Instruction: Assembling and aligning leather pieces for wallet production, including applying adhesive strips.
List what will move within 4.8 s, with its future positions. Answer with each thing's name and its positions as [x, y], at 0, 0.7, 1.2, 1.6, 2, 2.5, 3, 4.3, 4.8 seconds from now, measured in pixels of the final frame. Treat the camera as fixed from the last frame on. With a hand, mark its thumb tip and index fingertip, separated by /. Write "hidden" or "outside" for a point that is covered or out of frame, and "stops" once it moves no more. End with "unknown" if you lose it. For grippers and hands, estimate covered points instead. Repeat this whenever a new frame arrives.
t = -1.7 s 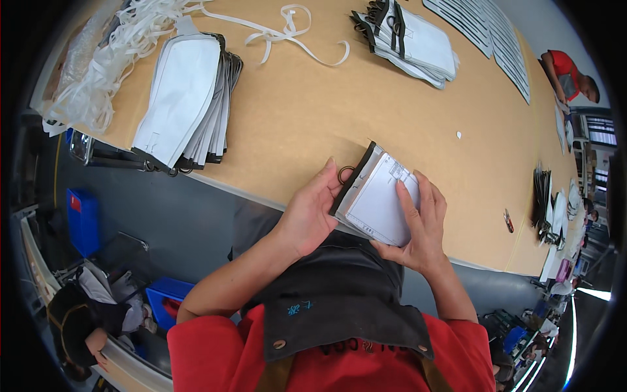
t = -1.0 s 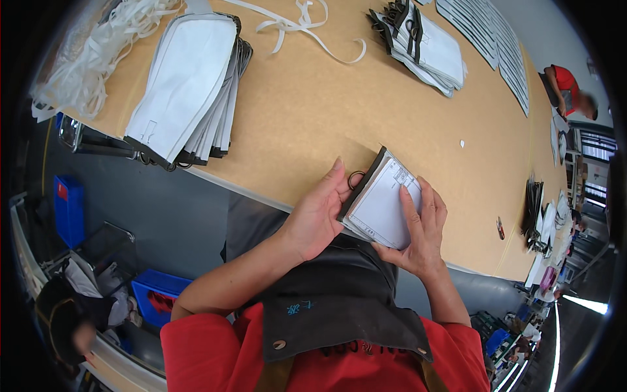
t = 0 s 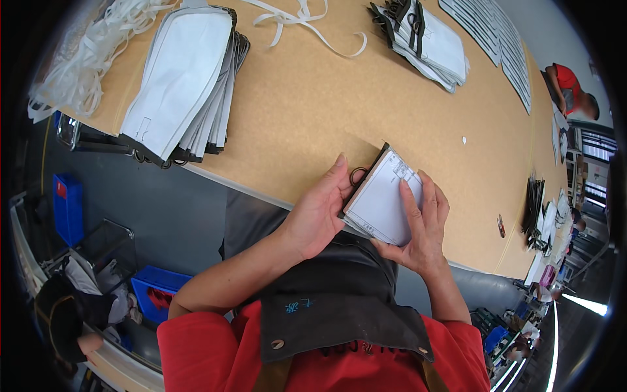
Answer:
white-backed wallet assembly with metal ring: [385, 198] [379, 199] [376, 205] [374, 207] stops
left hand: [334, 154]/[372, 177] [346, 150]/[384, 176] [363, 145]/[388, 177] [364, 143]/[390, 181] [364, 142]/[393, 181] [368, 144]/[393, 184] [379, 158]/[394, 189] [377, 189]/[387, 195] [373, 228]/[397, 195]
right hand: [374, 240]/[403, 183] [375, 240]/[394, 187] [376, 244]/[390, 192] [376, 246]/[387, 195] [377, 246]/[388, 197] [378, 246]/[387, 197] [377, 249]/[385, 200] stops

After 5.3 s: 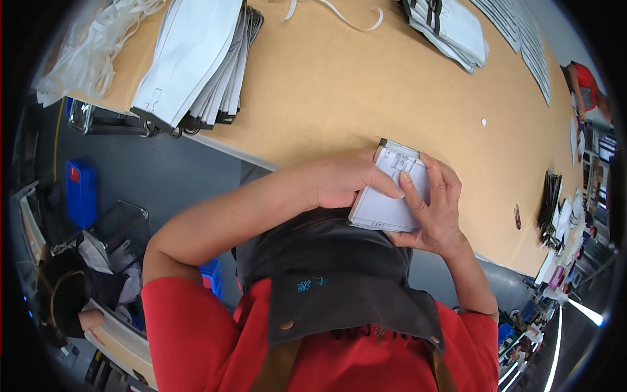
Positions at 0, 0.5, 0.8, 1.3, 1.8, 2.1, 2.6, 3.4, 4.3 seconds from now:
white-backed wallet assembly with metal ring: [393, 187] [392, 194] [392, 209] [333, 193] [345, 213] [346, 211] [350, 203] [353, 191] [343, 184]
left hand: [401, 195]/[419, 171] [404, 205]/[419, 180] [389, 222]/[399, 184] [284, 228]/[294, 162] [273, 233]/[277, 169] [272, 225]/[274, 164] [280, 223]/[282, 160] [289, 196]/[287, 151] [280, 184]/[280, 145]
right hand: [392, 229]/[401, 177] [393, 232]/[401, 184] [388, 252]/[402, 199] [439, 198]/[402, 182] [419, 199]/[389, 201] [425, 199]/[393, 200] [426, 196]/[389, 191] [431, 178]/[399, 177] [412, 182]/[389, 173]

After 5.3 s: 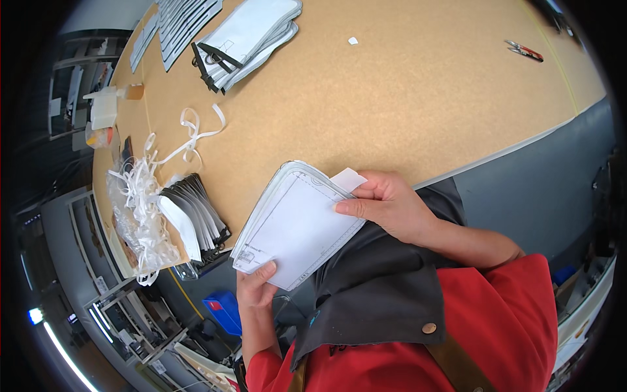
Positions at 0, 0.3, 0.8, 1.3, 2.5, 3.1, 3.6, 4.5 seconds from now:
white-backed wallet assembly with metal ring: [297, 223] [299, 224] [304, 223] [312, 225] [304, 215] [318, 233] [307, 236] [315, 235]
left hand: [275, 265]/[264, 229] [279, 268]/[266, 230] [287, 262]/[276, 228] [296, 262]/[286, 229] [290, 254]/[277, 218] [310, 256]/[313, 224] [285, 235]/[287, 213] [292, 222]/[282, 193]
right hand: [340, 207]/[324, 194] [342, 204]/[330, 193] [348, 203]/[343, 176] [340, 198]/[335, 169] [346, 199]/[341, 160] [325, 232]/[308, 202] [313, 233]/[308, 209] [306, 220]/[291, 195]

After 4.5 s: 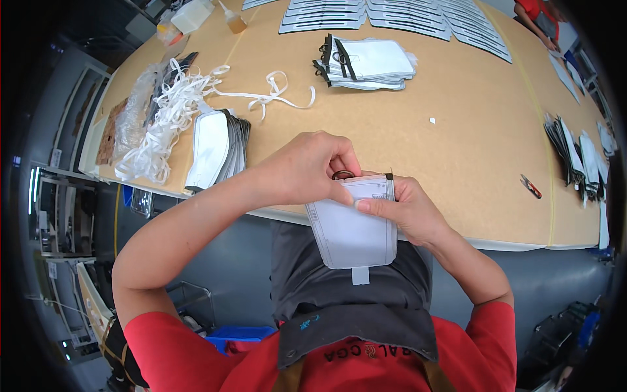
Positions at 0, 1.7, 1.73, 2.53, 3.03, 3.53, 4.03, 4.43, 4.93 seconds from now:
white-backed wallet assembly with metal ring: [354, 221] [366, 223] [366, 223] [368, 210] [369, 211] [363, 215] [358, 209] stops
left hand: [345, 201]/[350, 177] [344, 205]/[344, 195] [344, 206]/[344, 195] [347, 198]/[339, 174] [345, 204]/[340, 185] [352, 204]/[351, 185] [335, 191]/[337, 176] [338, 198]/[334, 180] [335, 198]/[334, 179]
right hand: [360, 203]/[349, 184] [389, 204]/[383, 188] [389, 204]/[383, 188] [385, 199]/[382, 184] [388, 195]/[384, 180] [374, 196]/[365, 181] [386, 187]/[376, 183] [382, 195]/[383, 189] [378, 199]/[375, 190]

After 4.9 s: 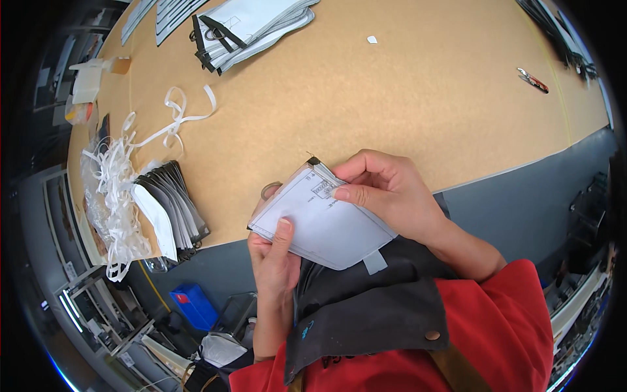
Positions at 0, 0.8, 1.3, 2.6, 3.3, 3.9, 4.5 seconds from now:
white-backed wallet assembly with metal ring: [320, 217] [326, 216] [325, 216] [318, 220] [312, 214] stops
left hand: [285, 218]/[278, 187] [291, 214]/[285, 184] [297, 213]/[288, 182] [270, 218]/[266, 186] [268, 214]/[258, 185] [259, 217]/[251, 185] [263, 213]/[254, 186]
right hand: [338, 193]/[331, 179] [341, 188]/[334, 161] [332, 197]/[327, 155] [361, 203]/[348, 192] [365, 197]/[362, 191] [359, 210]/[358, 201] [353, 198]/[357, 182]

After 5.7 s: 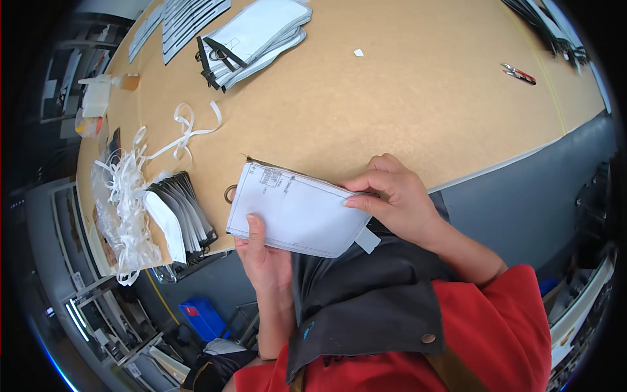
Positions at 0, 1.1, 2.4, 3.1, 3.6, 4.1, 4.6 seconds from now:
white-backed wallet assembly with metal ring: [297, 209] [346, 174] [336, 173] [338, 167] [343, 175] [339, 179] [337, 176]
left hand: [250, 215]/[245, 190] [316, 205]/[307, 175] [300, 198]/[291, 187] [303, 203]/[288, 185] [312, 220]/[302, 203] [292, 225]/[292, 215] [290, 219]/[285, 212]
right hand: [353, 206]/[346, 187] [357, 165]/[347, 148] [351, 172]/[344, 155] [362, 151]/[354, 137] [369, 158]/[357, 138] [366, 162]/[354, 142] [357, 164]/[349, 150]

